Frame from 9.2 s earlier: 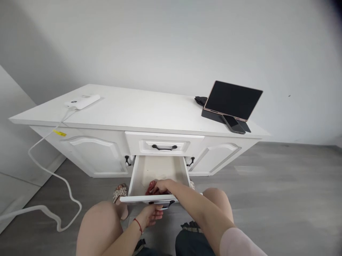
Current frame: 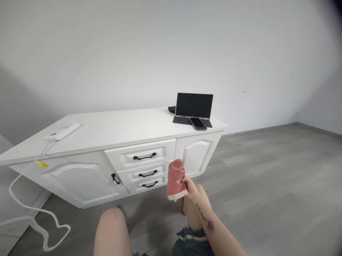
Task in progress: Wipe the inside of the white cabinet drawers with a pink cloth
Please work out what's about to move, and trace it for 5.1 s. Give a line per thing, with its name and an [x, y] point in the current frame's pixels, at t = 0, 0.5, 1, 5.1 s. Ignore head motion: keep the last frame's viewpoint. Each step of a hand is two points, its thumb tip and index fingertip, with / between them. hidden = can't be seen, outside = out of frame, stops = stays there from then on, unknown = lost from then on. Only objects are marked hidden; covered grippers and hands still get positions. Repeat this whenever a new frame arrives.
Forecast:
pink cloth: [176, 180] [175, 180] [178, 179] [122, 184]
white drawer with black handle: [143, 155] [143, 155] [143, 155] [139, 175]
right hand: [179, 177]/[180, 177] [182, 188]/[182, 181] [184, 182]/[184, 180] [133, 186]/[125, 190]

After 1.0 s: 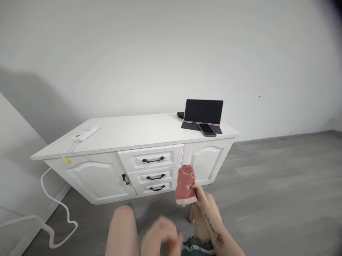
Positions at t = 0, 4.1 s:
pink cloth: [185, 185] [131, 185]
white drawer with black handle: [153, 159] [148, 178]
left hand: [167, 205]/[165, 200] [150, 200]/[149, 206]
right hand: [191, 189]/[192, 187] [142, 187]/[134, 191]

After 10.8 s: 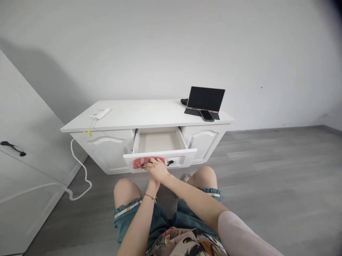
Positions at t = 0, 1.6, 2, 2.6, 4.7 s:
pink cloth: [143, 162] [131, 171] [157, 159] [195, 143] hidden
white drawer with black handle: [159, 148] [159, 150] [159, 147] [160, 149] [159, 135]
left hand: [160, 159]/[163, 160] [141, 173]/[139, 169] [158, 176]/[158, 172] [160, 163]/[159, 162] [158, 137]/[157, 137]

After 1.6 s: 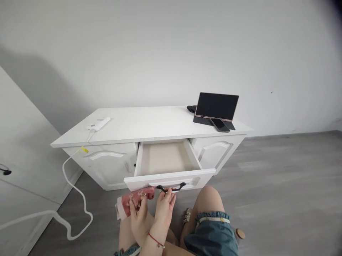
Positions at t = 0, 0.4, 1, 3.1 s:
pink cloth: [134, 201] [167, 184] [213, 162] hidden
white drawer with black handle: [168, 169] [170, 169] [171, 171] [166, 149]
left hand: [145, 201]/[143, 195] [171, 213]/[169, 206] [170, 186]/[169, 186] [165, 150]/[163, 150]

